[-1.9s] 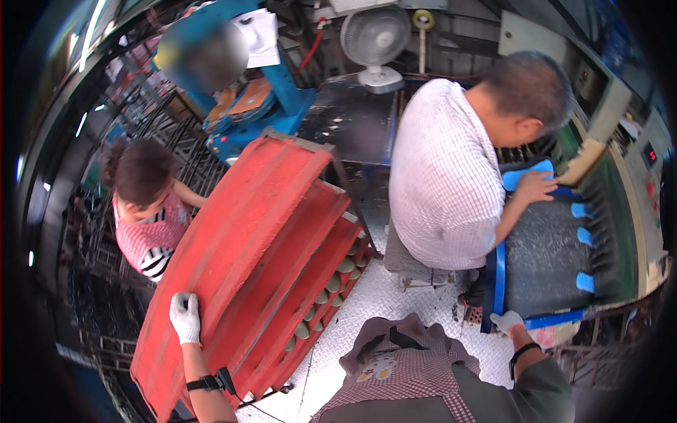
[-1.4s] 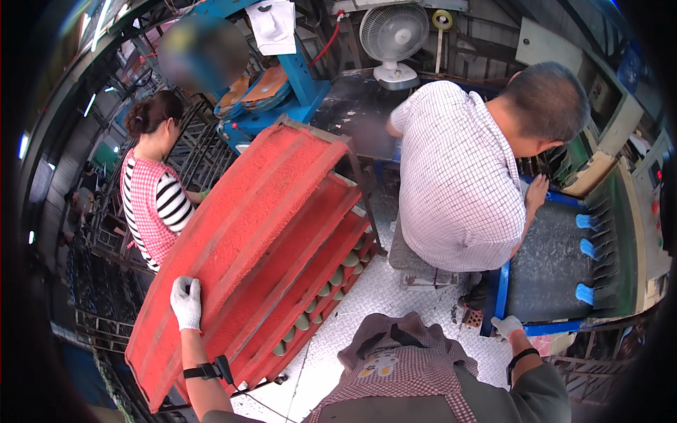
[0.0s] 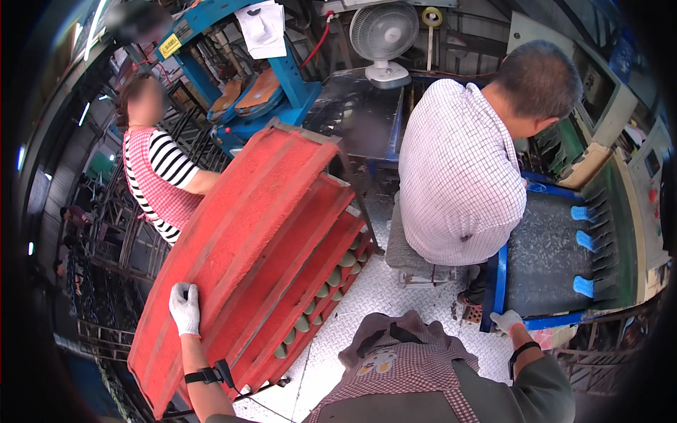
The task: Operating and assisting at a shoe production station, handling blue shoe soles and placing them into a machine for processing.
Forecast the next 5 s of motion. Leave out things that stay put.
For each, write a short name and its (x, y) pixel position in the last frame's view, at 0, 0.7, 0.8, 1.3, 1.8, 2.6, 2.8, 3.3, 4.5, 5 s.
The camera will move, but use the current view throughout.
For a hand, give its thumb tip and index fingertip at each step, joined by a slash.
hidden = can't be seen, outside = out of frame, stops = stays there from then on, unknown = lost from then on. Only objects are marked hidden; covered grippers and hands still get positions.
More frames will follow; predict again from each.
left hand: (192, 288)/(189, 292) (194, 288)/(191, 292) (195, 286)/(192, 291) (195, 285)/(192, 289) (196, 284)/(192, 285) (193, 281)/(189, 283) (187, 287)/(181, 285) outside outside outside
right hand: (493, 316)/(498, 326) (494, 316)/(499, 324) (495, 316)/(499, 324) (494, 311)/(501, 319) (493, 316)/(503, 319) (496, 307)/(500, 316) (496, 306)/(500, 317) (496, 302)/(500, 308) (506, 333)/(503, 325) (479, 370)/(482, 335)

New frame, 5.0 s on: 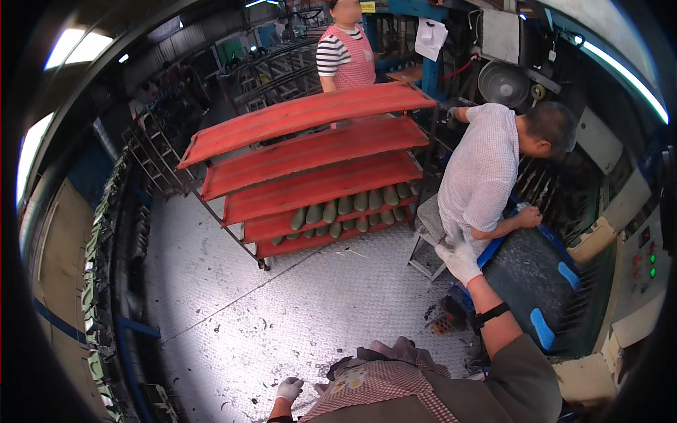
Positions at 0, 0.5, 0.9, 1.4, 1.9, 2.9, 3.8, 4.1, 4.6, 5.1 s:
left hand: (302, 380)/(300, 380) (304, 371)/(301, 371) (313, 375)/(311, 374) (347, 388)/(344, 387) (354, 390)/(351, 388) (354, 396)/(351, 396) (355, 396)/(352, 394) (355, 396)/(352, 395) (356, 393)/(353, 392) (357, 401)/(354, 401)
right hand: (438, 250)/(452, 222) (465, 301)/(485, 275) (479, 312)/(497, 290) (470, 322)/(482, 299) (469, 321)/(481, 300) (472, 319)/(482, 298) (472, 317)/(480, 297) stops

